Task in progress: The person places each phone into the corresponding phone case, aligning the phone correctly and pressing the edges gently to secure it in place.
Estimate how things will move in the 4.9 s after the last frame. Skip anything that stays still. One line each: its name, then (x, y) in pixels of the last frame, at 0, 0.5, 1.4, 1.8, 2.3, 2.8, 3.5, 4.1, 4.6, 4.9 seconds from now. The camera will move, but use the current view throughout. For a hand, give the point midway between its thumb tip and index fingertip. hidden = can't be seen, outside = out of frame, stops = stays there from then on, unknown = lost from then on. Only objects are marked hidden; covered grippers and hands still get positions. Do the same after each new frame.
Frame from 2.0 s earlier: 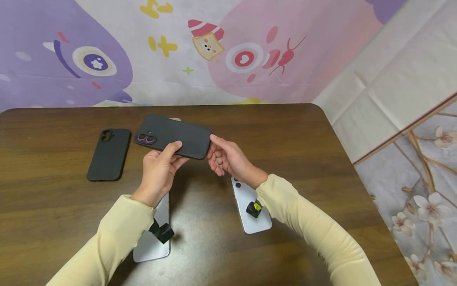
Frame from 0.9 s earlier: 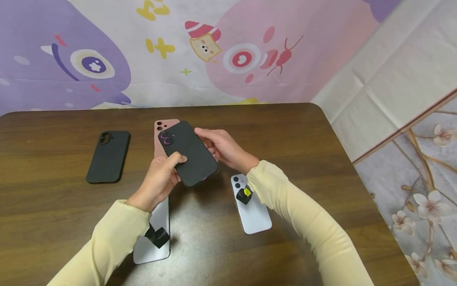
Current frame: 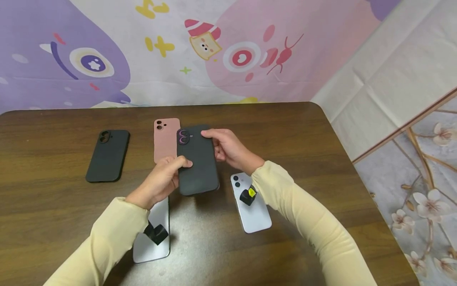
purple phone in black case: (197, 160) (195, 154) (187, 139) (187, 136) (186, 137) (184, 138) (182, 140) stops
left hand: (195, 163) (191, 153) (204, 160) (204, 155) (203, 151) (189, 138) (187, 142) (195, 142) (196, 145) (196, 147)
right hand: (203, 139) (209, 134) (211, 133) (210, 132) (210, 133) (207, 135) (212, 141) (210, 140) (212, 144) (212, 146)

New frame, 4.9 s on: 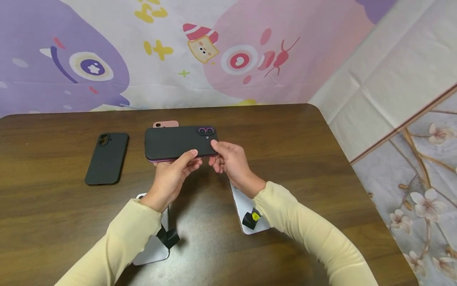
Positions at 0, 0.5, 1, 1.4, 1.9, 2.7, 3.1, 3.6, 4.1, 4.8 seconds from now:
purple phone in black case: (181, 143) (180, 142) (181, 142) (180, 141) (179, 141) (180, 142) (184, 141) (197, 138) (204, 137) (208, 137)
left hand: (195, 149) (194, 149) (194, 149) (193, 148) (193, 148) (195, 149) (194, 150) (178, 151) (185, 151) (190, 153)
right hand: (210, 147) (208, 146) (213, 151) (211, 152) (211, 151) (211, 144) (215, 143) (225, 137) (202, 147) (203, 150)

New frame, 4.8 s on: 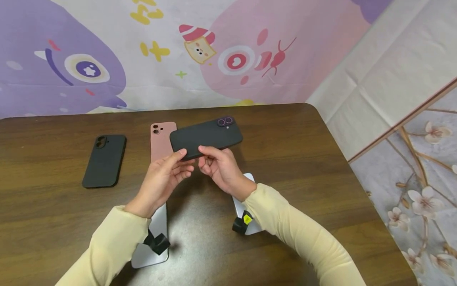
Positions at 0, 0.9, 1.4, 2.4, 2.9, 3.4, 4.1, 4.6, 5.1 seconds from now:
purple phone in black case: (206, 138) (206, 141) (206, 142) (200, 135) (228, 130) (246, 128) (252, 128) stops
left hand: (188, 154) (189, 161) (187, 159) (190, 155) (150, 143) (121, 145) (106, 151) (101, 153) (102, 154)
right hand: (201, 151) (199, 152) (205, 152) (210, 138) (235, 131) (253, 129) (258, 128) stops

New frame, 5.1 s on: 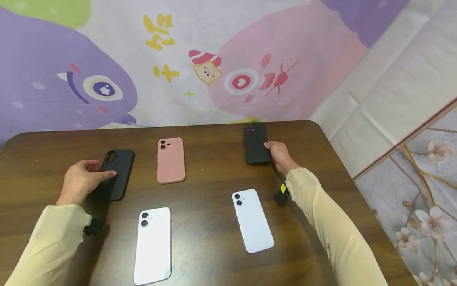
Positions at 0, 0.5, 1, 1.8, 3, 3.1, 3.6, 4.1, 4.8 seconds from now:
right hand: (262, 143) (261, 142) (259, 144) (255, 150) (245, 198) (245, 199) (245, 196) (248, 197) (250, 191)

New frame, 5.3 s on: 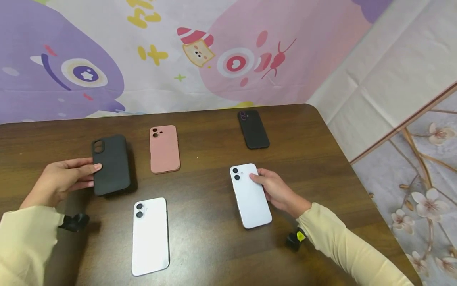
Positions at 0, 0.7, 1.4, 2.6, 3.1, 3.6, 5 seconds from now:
black phone case: (111, 165) (136, 166) (160, 171) (183, 172) (188, 172) (191, 171) (197, 172)
white phone: (251, 195) (245, 188) (240, 185) (235, 179) (230, 177) (226, 176) (218, 175)
left hand: (104, 162) (126, 163) (150, 166) (173, 167) (176, 166) (180, 166) (185, 166)
right hand: (246, 174) (242, 167) (237, 163) (231, 157) (227, 156) (222, 154) (212, 153)

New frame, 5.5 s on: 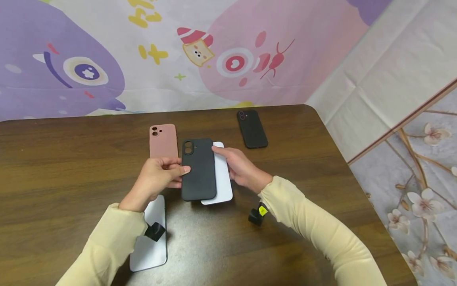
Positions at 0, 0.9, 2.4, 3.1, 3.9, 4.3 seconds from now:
black phone case: (199, 169) (203, 171) (208, 172) (211, 172) (213, 177) (212, 179)
left hand: (186, 164) (190, 166) (195, 169) (198, 170) (196, 166) (192, 164)

